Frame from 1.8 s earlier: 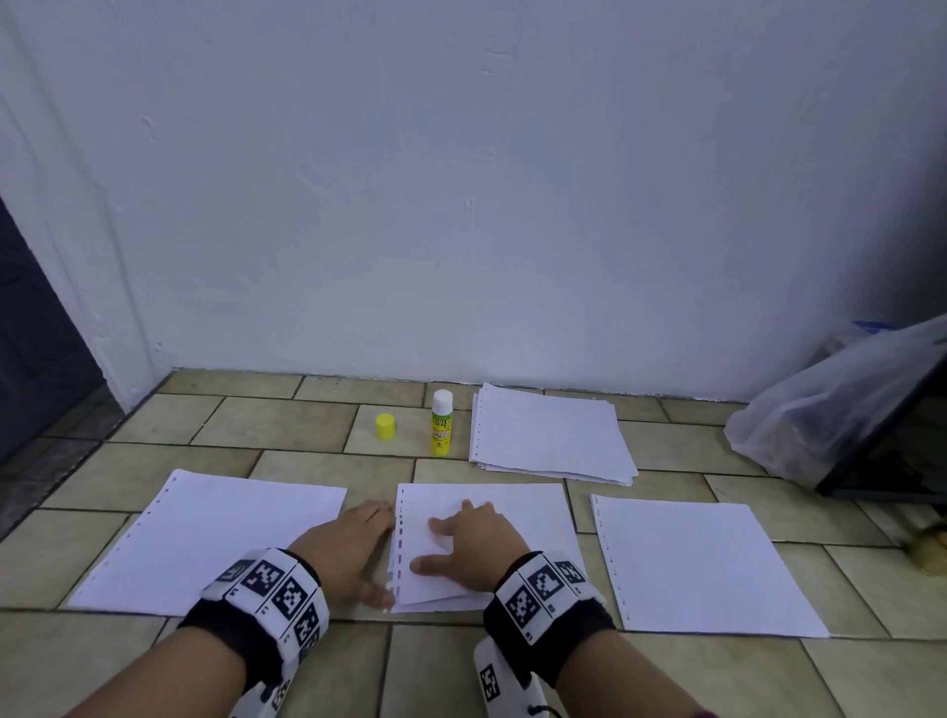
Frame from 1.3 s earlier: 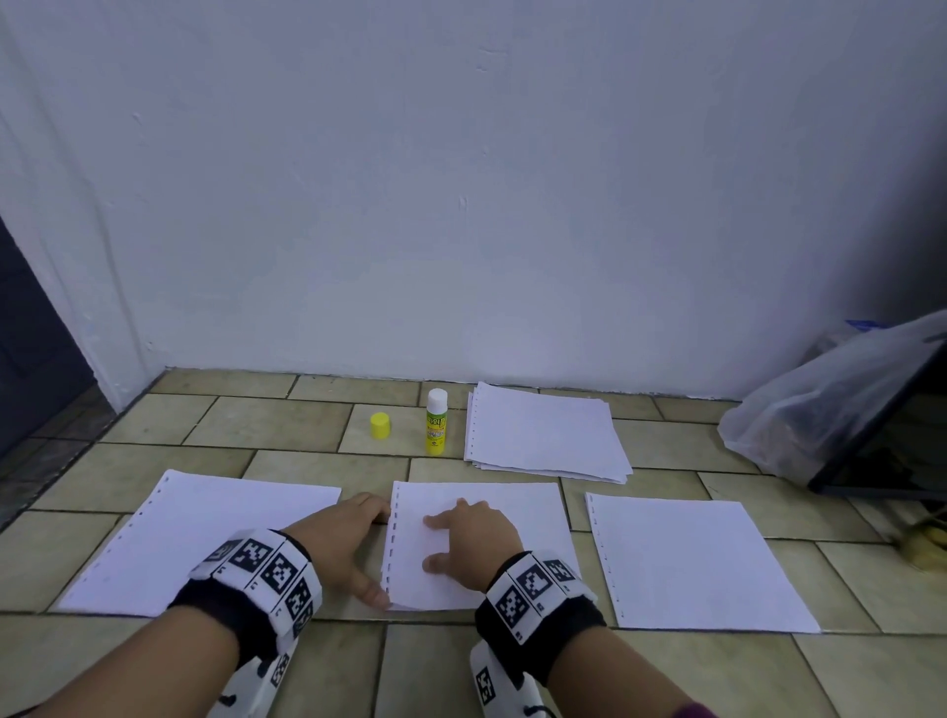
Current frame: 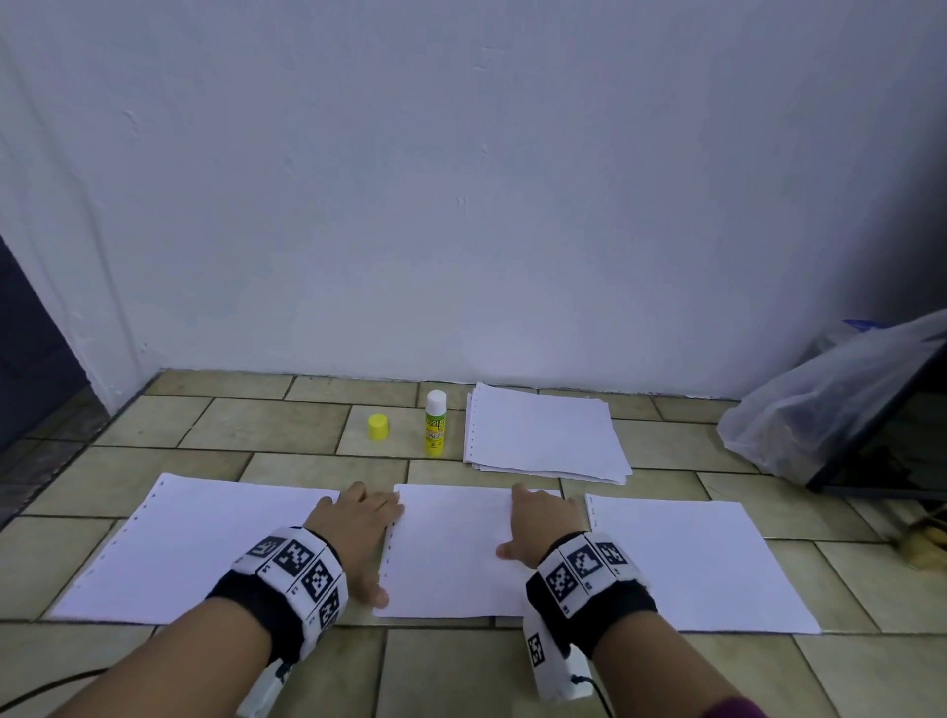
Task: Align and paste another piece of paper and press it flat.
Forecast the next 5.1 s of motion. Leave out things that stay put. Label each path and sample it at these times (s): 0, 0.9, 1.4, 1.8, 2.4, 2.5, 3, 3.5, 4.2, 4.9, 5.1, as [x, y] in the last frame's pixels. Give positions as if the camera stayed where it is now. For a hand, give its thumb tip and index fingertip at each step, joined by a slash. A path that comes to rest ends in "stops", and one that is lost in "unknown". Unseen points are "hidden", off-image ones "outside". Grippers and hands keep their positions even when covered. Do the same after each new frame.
white perforated paper sheet: [473, 549] [472, 576] [473, 582] [478, 581] [481, 562] [481, 562] [470, 579] [475, 578] [480, 577] [473, 565] [473, 565]
left hand: [394, 587]/[405, 494] [426, 586]/[419, 494] [425, 585]/[414, 494] [437, 547]/[410, 513] [425, 588]/[413, 496] [427, 589]/[413, 498] [435, 569]/[418, 518] [448, 609]/[423, 510] [442, 559]/[411, 525] [405, 557]/[399, 498] [406, 557]/[398, 499]
right hand: [497, 540]/[519, 492] [428, 577]/[416, 492] [477, 530]/[492, 482] [480, 548]/[471, 507] [456, 569]/[447, 501] [475, 558]/[476, 497] [490, 574]/[502, 509] [450, 576]/[434, 510] [492, 586]/[489, 505] [509, 605]/[547, 490] [503, 601]/[533, 490]

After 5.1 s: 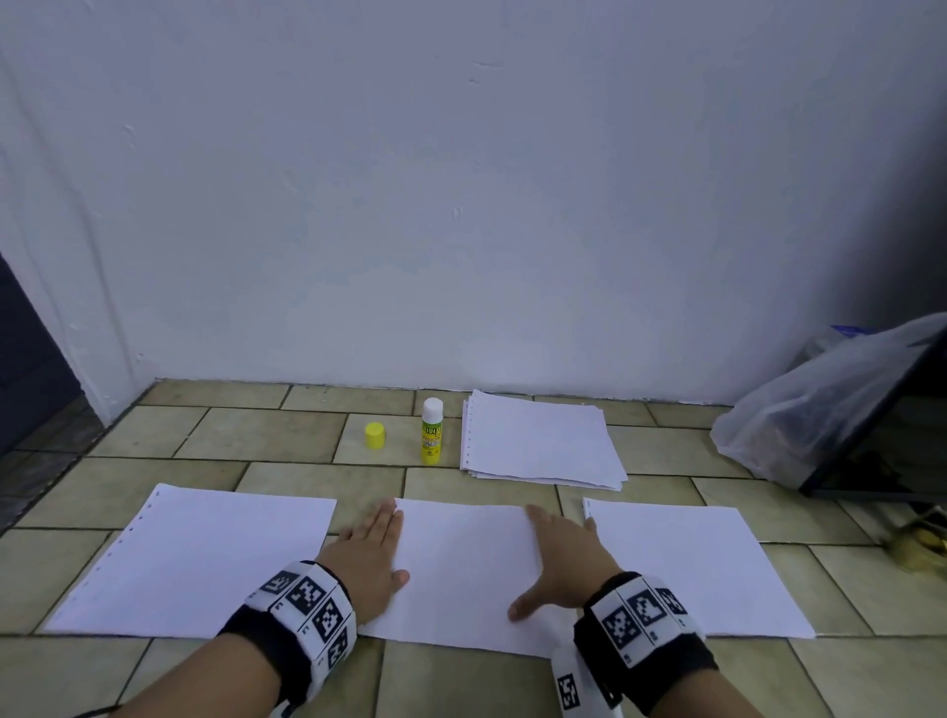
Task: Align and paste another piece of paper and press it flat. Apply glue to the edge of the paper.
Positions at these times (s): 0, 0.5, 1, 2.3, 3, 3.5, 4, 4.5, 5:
white perforated paper sheet: [471, 573] [486, 556] [568, 419] [544, 433] stops
white perforated paper sheet: [192, 558] [192, 558] [192, 558] [192, 558] [191, 554] [196, 555] [374, 554] [450, 568] [453, 568]
left hand: [403, 566]/[395, 507] [407, 561]/[392, 505] [406, 564]/[394, 503] [405, 566]/[394, 505] [313, 573]/[282, 516] [263, 570]/[269, 536] [438, 569]/[434, 530] [435, 592]/[486, 552] [439, 596]/[459, 524]
right hand: [501, 609]/[529, 497] [548, 573]/[540, 557] [649, 445]/[618, 423] [582, 552]/[581, 470] [603, 574]/[596, 501] [599, 583]/[591, 533] [609, 547]/[596, 530] [611, 541]/[597, 536] [464, 452]/[473, 438]

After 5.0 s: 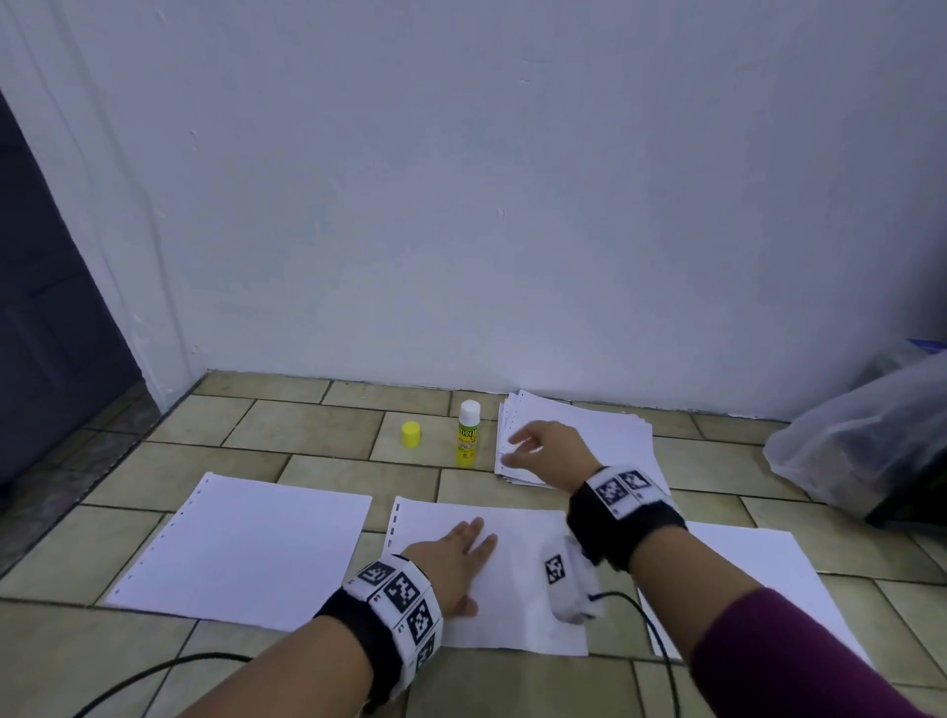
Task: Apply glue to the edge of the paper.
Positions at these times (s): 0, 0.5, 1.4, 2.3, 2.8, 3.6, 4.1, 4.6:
white perforated paper sheet: [485, 574] [485, 574] [483, 576] [475, 601] [489, 596] stops
yellow glue stick: [468, 434] [483, 433] [552, 486] [597, 509] [567, 490] [505, 482] [573, 545] [602, 522]
left hand: [471, 601]/[493, 529] [473, 596]/[494, 528] [492, 613]/[511, 531] [463, 603]/[467, 531] [479, 609]/[477, 533] [487, 604]/[466, 532] [456, 568]/[499, 534] [472, 622]/[516, 558]
right hand: [500, 457]/[509, 442] [477, 433]/[489, 430] [552, 496]/[547, 472] [596, 518]/[602, 497] [571, 496]/[572, 473] [508, 485]/[504, 463] [580, 550]/[567, 525] [605, 520]/[609, 505]

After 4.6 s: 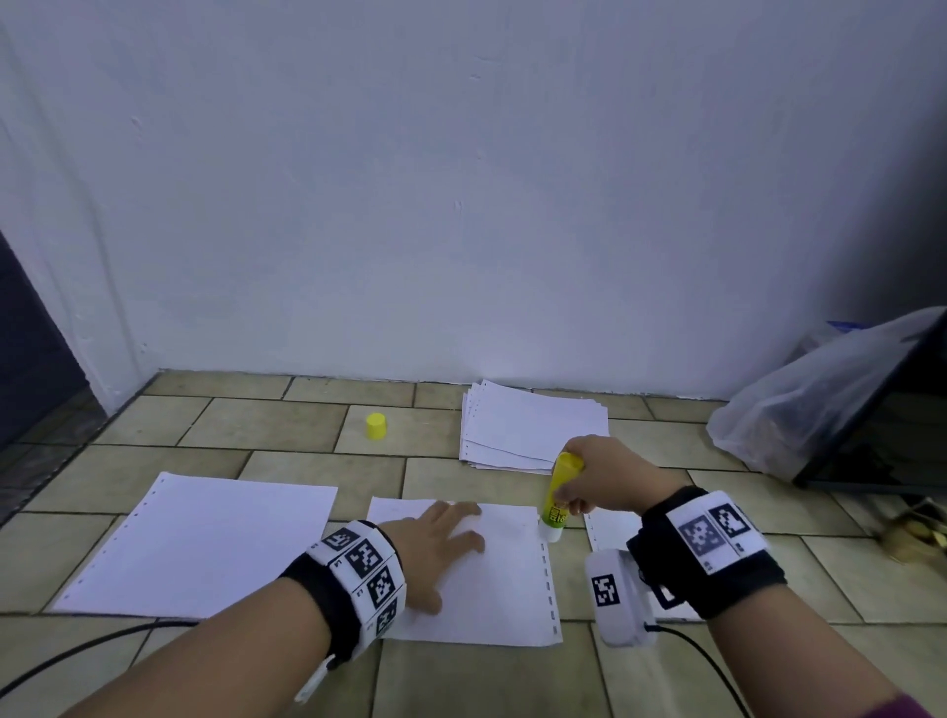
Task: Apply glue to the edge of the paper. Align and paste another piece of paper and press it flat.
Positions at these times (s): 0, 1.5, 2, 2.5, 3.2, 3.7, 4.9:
white perforated paper sheet: [459, 570] [445, 573] [439, 583] [462, 579] [466, 578] [470, 554] [471, 544]
yellow glue stick: [559, 496] [539, 510] [526, 476] [477, 463] [548, 530] [546, 430] [427, 436]
left hand: [439, 600]/[481, 537] [440, 578]/[469, 524] [463, 581]/[441, 518] [462, 580]/[441, 521] [426, 531]/[438, 505] [409, 579]/[409, 505] [397, 579]/[409, 498]
right hand: [562, 495]/[566, 480] [545, 505]/[540, 485] [525, 474]/[527, 454] [480, 470]/[475, 450] [550, 531]/[536, 507] [548, 420]/[550, 432] [441, 450]/[448, 422]

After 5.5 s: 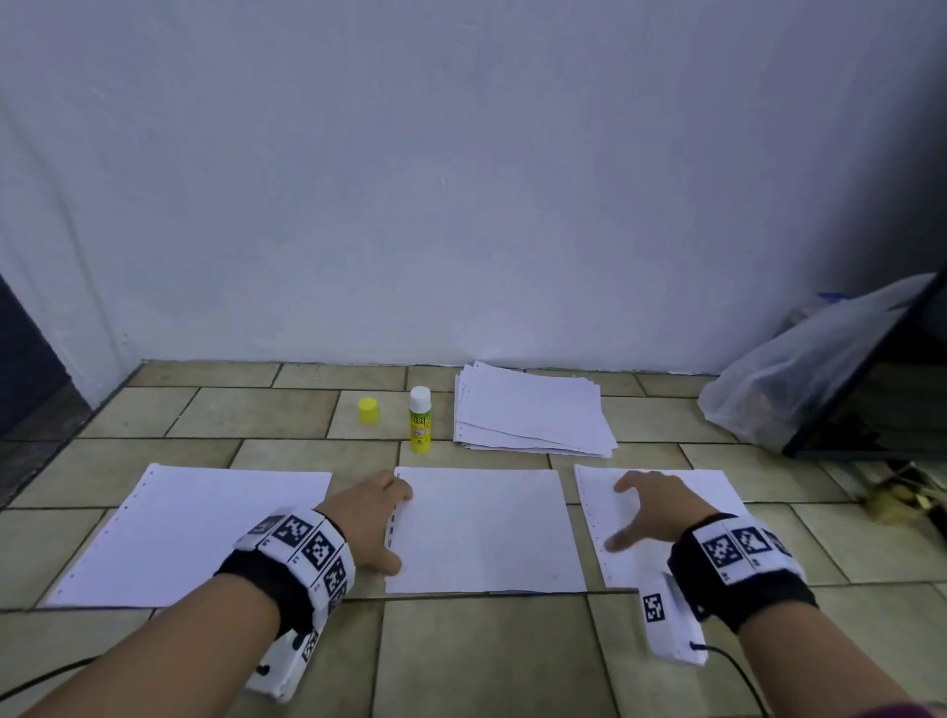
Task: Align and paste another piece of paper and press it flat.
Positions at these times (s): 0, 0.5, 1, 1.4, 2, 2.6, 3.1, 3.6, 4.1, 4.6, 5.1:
white perforated paper sheet: [676, 527] [676, 528] [575, 525] [490, 518] [486, 522] [483, 524] [484, 525] [481, 528] [480, 529] [480, 529] [474, 535]
left hand: [404, 562]/[414, 487] [404, 558]/[412, 488] [410, 555]/[414, 485] [408, 553]/[403, 490] [404, 562]/[399, 494] [402, 565]/[398, 499] [399, 569]/[394, 506] [401, 535]/[386, 503] [399, 566]/[401, 485] [398, 564]/[402, 479] [424, 539]/[389, 498]
right hand: [605, 548]/[614, 487] [635, 499]/[642, 512] [494, 488]/[500, 482] [420, 531]/[431, 503] [408, 537]/[427, 502] [402, 541]/[422, 503] [398, 545]/[423, 507] [439, 526]/[427, 509] [434, 533]/[430, 494] [482, 511]/[474, 466] [502, 518]/[510, 485]

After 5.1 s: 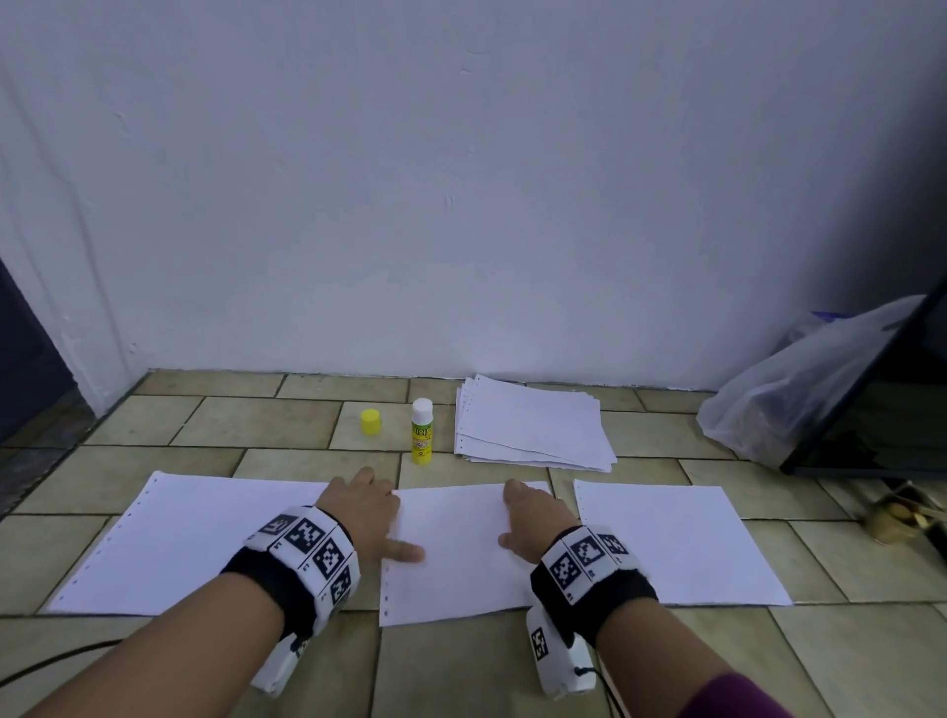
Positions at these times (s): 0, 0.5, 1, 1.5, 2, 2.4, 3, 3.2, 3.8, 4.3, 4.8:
white perforated paper sheet: [473, 548] [462, 591] [474, 580] [474, 586] [475, 555] [475, 548] [465, 558] [468, 566] [481, 582] [481, 582] [478, 567]
left hand: [424, 550]/[390, 509] [434, 563]/[436, 542] [430, 581]/[416, 493] [444, 566]/[413, 510] [427, 564]/[420, 525] [428, 583]/[407, 491] [426, 572]/[403, 520] [421, 574]/[400, 539] [445, 602]/[429, 493] [442, 605]/[427, 499] [417, 573]/[423, 511]
right hand: [502, 531]/[510, 498] [462, 549]/[456, 510] [460, 534]/[444, 483] [466, 548]/[471, 485] [444, 555]/[442, 501] [436, 557]/[427, 495] [472, 550]/[480, 488] [473, 527]/[483, 505] [465, 577]/[441, 515] [478, 551]/[492, 493] [474, 565]/[432, 509]

